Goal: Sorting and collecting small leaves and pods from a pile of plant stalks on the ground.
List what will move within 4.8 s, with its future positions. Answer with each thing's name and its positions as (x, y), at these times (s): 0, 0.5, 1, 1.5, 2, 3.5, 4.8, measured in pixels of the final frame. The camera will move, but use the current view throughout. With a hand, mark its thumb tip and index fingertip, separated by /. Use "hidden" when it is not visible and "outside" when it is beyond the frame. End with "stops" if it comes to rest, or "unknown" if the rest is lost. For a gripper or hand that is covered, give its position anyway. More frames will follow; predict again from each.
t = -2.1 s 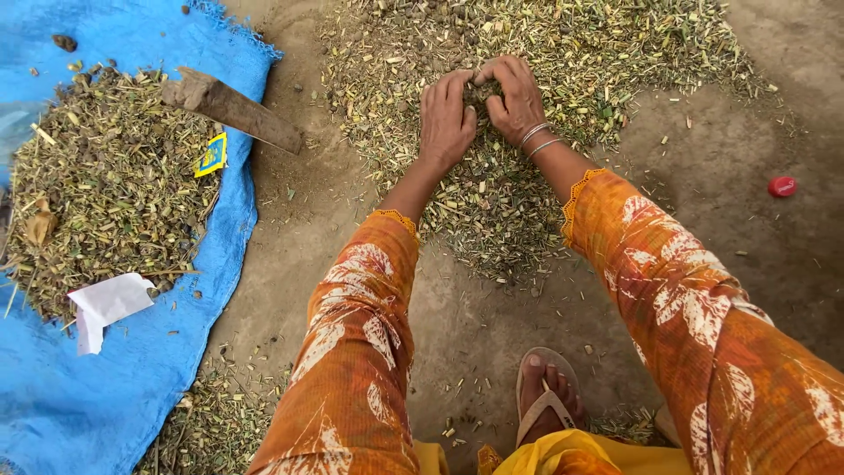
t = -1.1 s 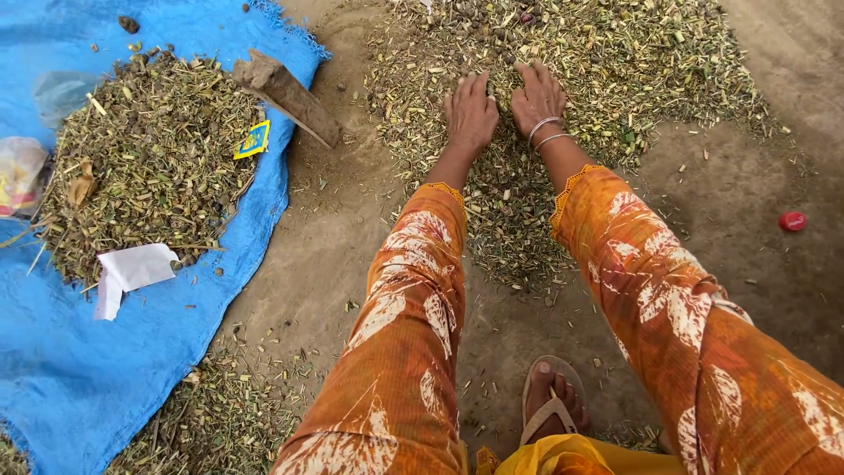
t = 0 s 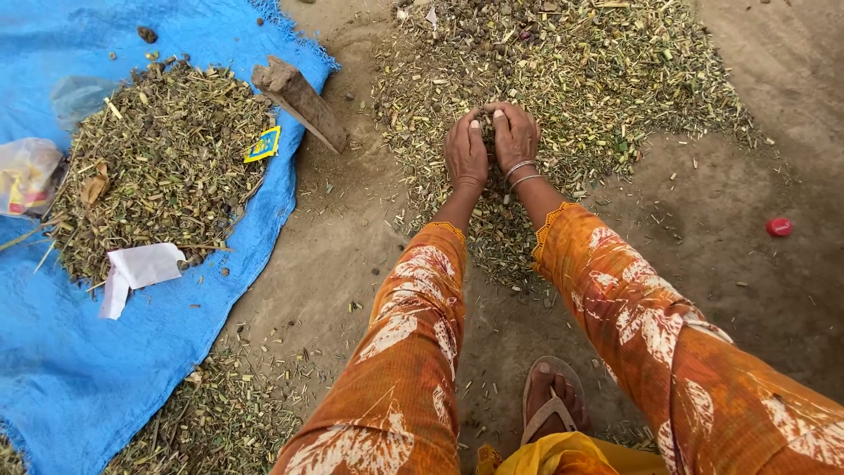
handful of chopped leaves and pods: (487, 129) (481, 126) (475, 114) (464, 110) (449, 118) (190, 149) hidden
left hand: (472, 123)/(475, 109) (449, 114)/(465, 97) (431, 101)/(451, 84) (438, 107)/(439, 73) (399, 105)/(422, 80) (145, 170)/(152, 137) (160, 177)/(155, 168)
right hand: (500, 111)/(490, 107) (503, 93)/(482, 93) (513, 85)/(489, 75) (485, 97)/(480, 63) (482, 99)/(467, 72) (197, 113)/(168, 108) (177, 176)/(174, 173)

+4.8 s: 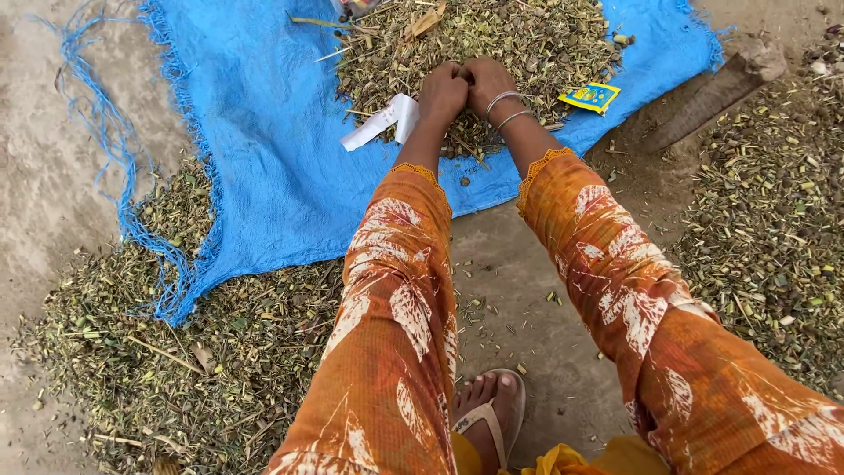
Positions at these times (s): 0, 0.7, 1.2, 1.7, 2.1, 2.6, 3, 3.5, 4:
left hand: (457, 76)/(454, 65) (476, 79)/(472, 48) (527, 104)/(532, 78) (614, 162)/(620, 138) (703, 201)/(713, 178) (768, 251)/(777, 231) (767, 266)/(756, 263) (804, 238)/(821, 230) (796, 183)/(811, 134)
right hand: (465, 83)/(463, 79) (509, 75)/(499, 35) (534, 107)/(534, 77) (629, 164)/(628, 140) (722, 210)/(722, 188) (791, 266)/(793, 239) (783, 285)/(771, 273) (831, 259)/(833, 238) outside

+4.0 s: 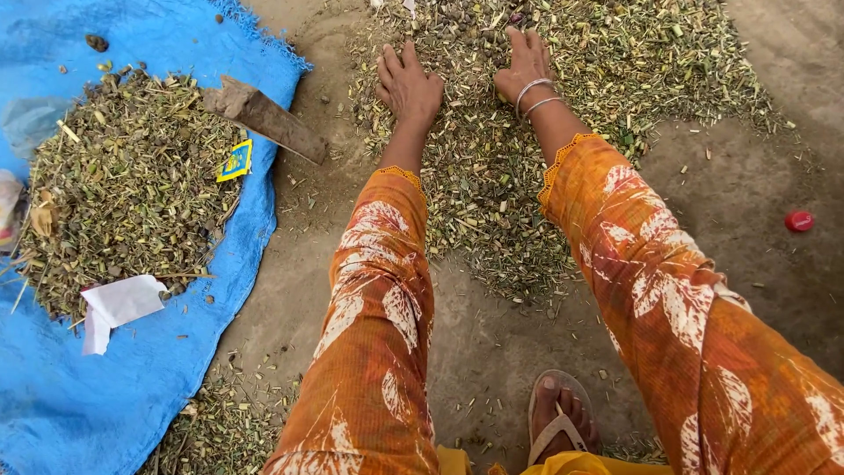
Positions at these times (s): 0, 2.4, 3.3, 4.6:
handful of chopped leaves and pods: hidden hidden (508, 75) (489, 100)
left hand: (431, 80)/(406, 40) (512, 52)/(466, 17) (499, 83)/(492, 41) (472, 102)/(468, 78)

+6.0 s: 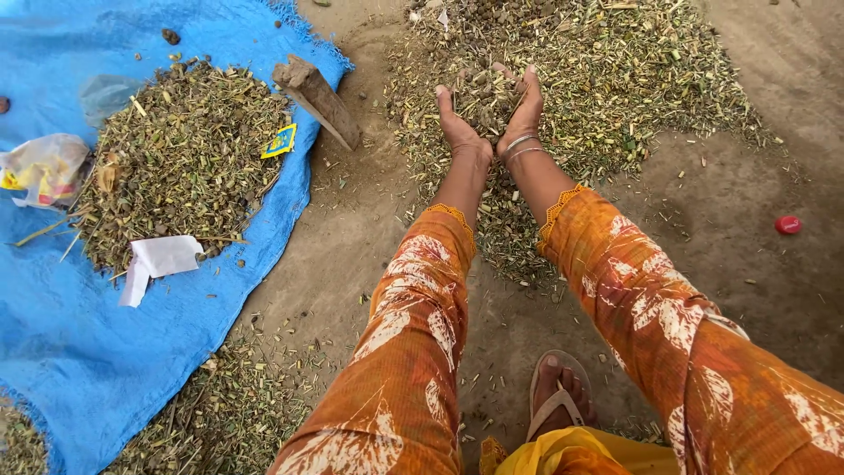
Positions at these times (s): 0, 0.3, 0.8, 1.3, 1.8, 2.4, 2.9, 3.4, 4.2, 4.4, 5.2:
handful of chopped leaves and pods: (487, 100) (473, 100) (462, 98) (424, 82) (327, 85) (246, 128) (216, 116) (213, 118) hidden hidden hidden
left hand: (439, 87)/(463, 74) (464, 91)/(448, 78) (439, 100)/(434, 91) (395, 81)/(400, 71) (294, 89)/(297, 84) (189, 134)/(201, 111) (153, 123)/(182, 104) (149, 120)/(174, 127) (207, 116)/(175, 89) (214, 126)/(187, 93) (252, 157)/(236, 134)
right hand: (535, 63)/(494, 62) (492, 77)/(482, 59) (485, 91)/(471, 53) (450, 74)/(433, 36) (348, 68)/(334, 60) (266, 104)/(240, 84) (226, 82)/(219, 85) (221, 87)/(216, 83) (218, 110)/(192, 87) (228, 127)/(198, 99) (258, 151)/(234, 127)

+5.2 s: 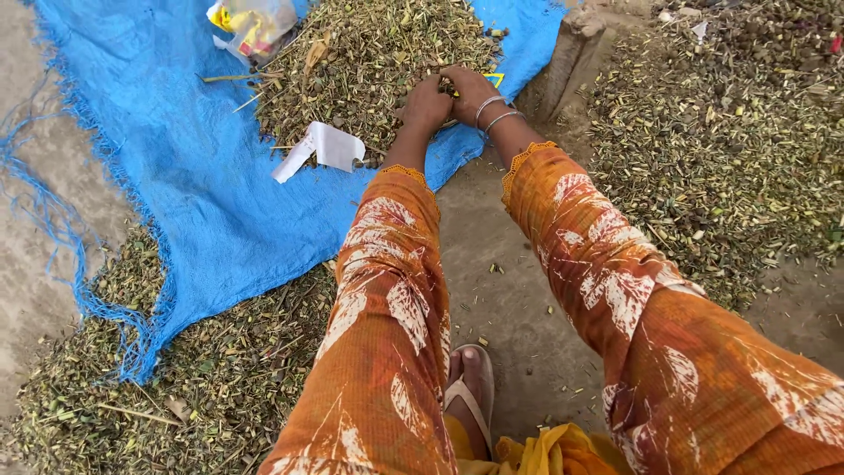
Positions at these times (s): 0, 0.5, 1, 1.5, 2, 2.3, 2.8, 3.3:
left hand: (445, 103)/(437, 76) (503, 129)/(501, 111) (581, 156)/(580, 146) (655, 179)/(658, 160) (710, 185)/(715, 151) (706, 193)/(711, 154) (729, 197)/(746, 160) (740, 180)/(738, 137)
right hand: (448, 99)/(440, 70) (510, 134)/(503, 111) (600, 165)/(586, 145) (683, 188)/(667, 161) (725, 203)/(728, 168) (758, 214)/(780, 174) (758, 198)/(778, 166) outside

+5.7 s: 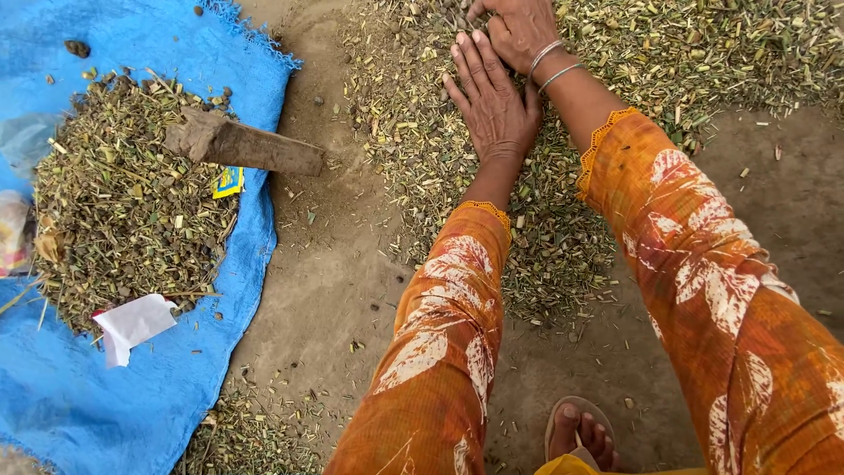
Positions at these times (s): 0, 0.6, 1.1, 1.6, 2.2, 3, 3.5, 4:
handful of chopped leaves and stalk bits: hidden hidden hidden (502, 49) (493, 49) (497, 108) (470, 124) (463, 112)
left hand: (531, 71)/(473, 33) (534, 80)/(486, 29) (506, 66)/(456, 28) (502, 64)/(474, 29) (495, 71)/(472, 31) (501, 114)/(490, 88) (432, 113)/(449, 88) (413, 92)/(432, 77)

